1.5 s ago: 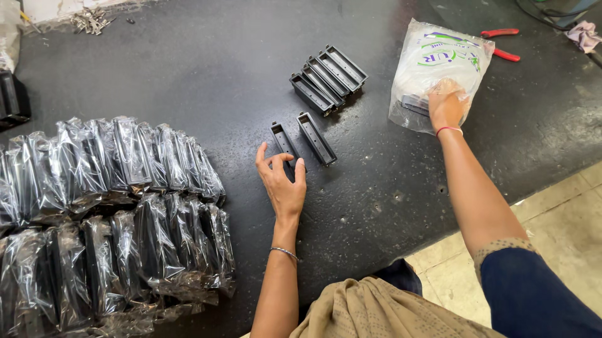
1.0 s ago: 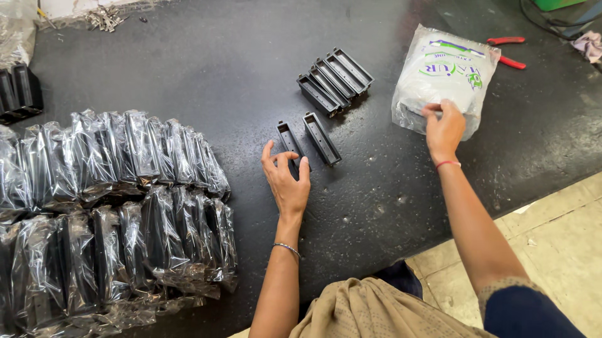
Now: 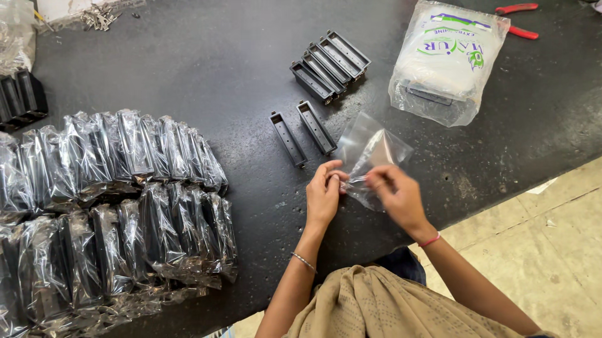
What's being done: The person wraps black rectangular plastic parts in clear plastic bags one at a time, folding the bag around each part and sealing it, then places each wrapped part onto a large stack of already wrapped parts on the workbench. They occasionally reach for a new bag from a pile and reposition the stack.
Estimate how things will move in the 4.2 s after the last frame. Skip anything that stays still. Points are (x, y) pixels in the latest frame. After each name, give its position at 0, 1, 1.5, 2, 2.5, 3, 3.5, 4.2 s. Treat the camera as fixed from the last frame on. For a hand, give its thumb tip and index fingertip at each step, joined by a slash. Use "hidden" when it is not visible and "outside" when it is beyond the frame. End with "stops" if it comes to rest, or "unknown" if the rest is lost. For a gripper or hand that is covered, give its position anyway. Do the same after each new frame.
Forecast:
clear plastic bag: (370, 161) (358, 228) (349, 222) (325, 216) (312, 221) (309, 186) (310, 204) (314, 205)
clear plastic bag: (374, 158) (389, 131) (419, 106) (420, 118) stops
left hand: (335, 174)/(339, 165) (320, 196)/(325, 195) (302, 198)/(305, 194) (279, 208)/(282, 205) (290, 188)/(284, 177) (277, 182)/(275, 179) (280, 188)/(283, 195) (296, 190)/(296, 194)
right hand: (372, 177)/(372, 174) (380, 141)/(381, 125) (385, 108)/(401, 86) (339, 189)/(330, 184) (308, 187)/(300, 182) (321, 159)/(320, 159) (316, 173)/(323, 181) (313, 188)/(316, 186)

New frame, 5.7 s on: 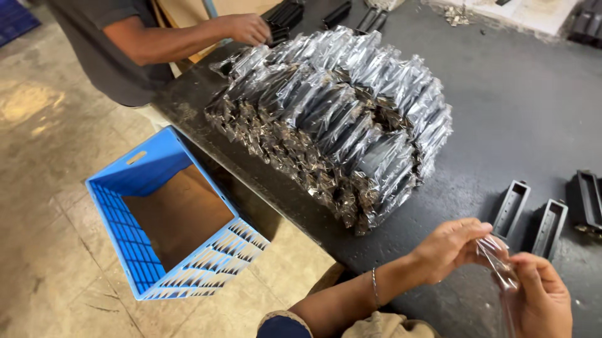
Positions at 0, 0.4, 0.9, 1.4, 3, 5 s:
clear plastic bag: (499, 272) (494, 266) (501, 261) (514, 277) (497, 248) hidden
left hand: (481, 227)/(485, 242) (485, 224)/(484, 233) (496, 235)/(487, 247) (504, 259)/(503, 249) (532, 240)/(550, 245) unknown
right hand: (528, 264)/(515, 265) (520, 265)/(514, 266) (534, 256)/(535, 261) (524, 254)/(528, 259) (534, 233)/(526, 233) unknown

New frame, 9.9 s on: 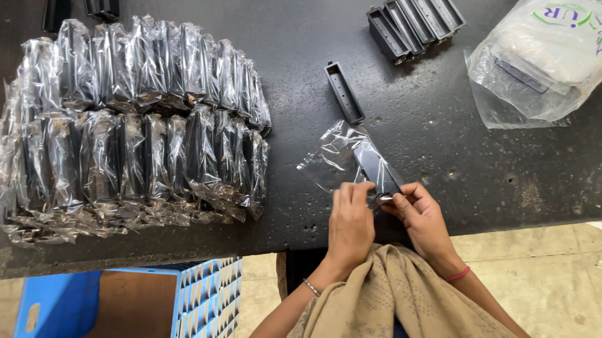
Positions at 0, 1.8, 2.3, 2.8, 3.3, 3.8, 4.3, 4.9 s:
black rectangular plastic part: (376, 169) hidden hidden (376, 183) (370, 174) (365, 181) (368, 185) (368, 193)
clear plastic bag: (350, 163) (362, 162) (365, 161) (366, 164) (367, 155) (357, 169) (360, 177) (363, 191)
right hand: (397, 197)/(394, 194) (374, 208)/(363, 183) (367, 192)/(367, 193) (394, 159)/(390, 159) (414, 148)/(416, 142) (373, 177)/(371, 161) (384, 179)/(377, 167) (385, 188)/(376, 179)

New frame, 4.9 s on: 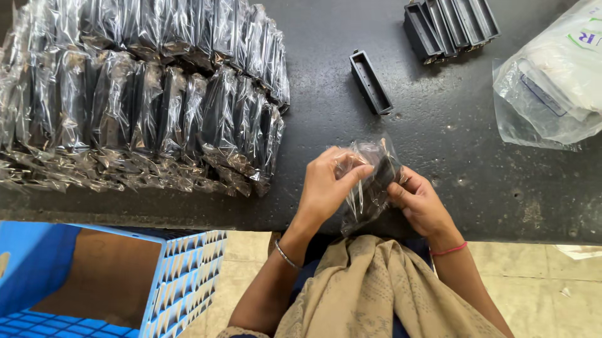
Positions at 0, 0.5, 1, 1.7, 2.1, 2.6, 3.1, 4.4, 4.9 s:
clear plastic bag: (371, 184) (377, 188) (383, 183) (372, 181) (380, 174) (377, 179) (382, 179) (372, 183) (371, 183)
left hand: (367, 169)/(363, 161) (371, 172)/(374, 165) (380, 182)/(378, 151) (373, 172)/(373, 155) (377, 174)/(379, 153) (374, 178)/(378, 157) (374, 184)/(374, 155) (364, 185)/(374, 163) (365, 185)/(364, 168)
right hand: (391, 185)/(383, 175) (390, 189)/(379, 175) (393, 189)/(384, 177) (392, 179)/(395, 156) (414, 152)/(410, 149) (395, 175)/(390, 161) (394, 179)/(385, 154) (385, 174)/(377, 162) (380, 169)/(375, 161)

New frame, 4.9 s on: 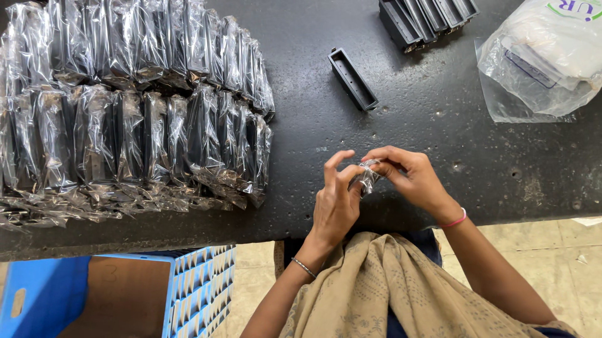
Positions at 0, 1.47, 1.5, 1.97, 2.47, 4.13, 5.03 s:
black rectangular plastic part: (364, 182) (217, 104) (204, 104) (181, 109) hidden hidden hidden
clear plastic bag: (366, 179) (217, 104) (204, 104) (181, 109) hidden hidden hidden
clear plastic bag: (519, 96) (519, 96) (519, 96) (519, 96) (519, 96) (508, 83) (520, 82)
left hand: (360, 183)/(356, 166) (236, 105)/(225, 96) (221, 101)/(210, 92) (196, 107)/(187, 80) (320, 92)/(309, 74) (318, 82)/(321, 83) (312, 86)/(312, 83)
right hand: (374, 165)/(368, 157) (384, 164)/(373, 149) (382, 165)/(371, 152) (378, 170)/(368, 162) (374, 131)/(374, 117) (507, 69)/(528, 58) (492, 117)/(504, 109)

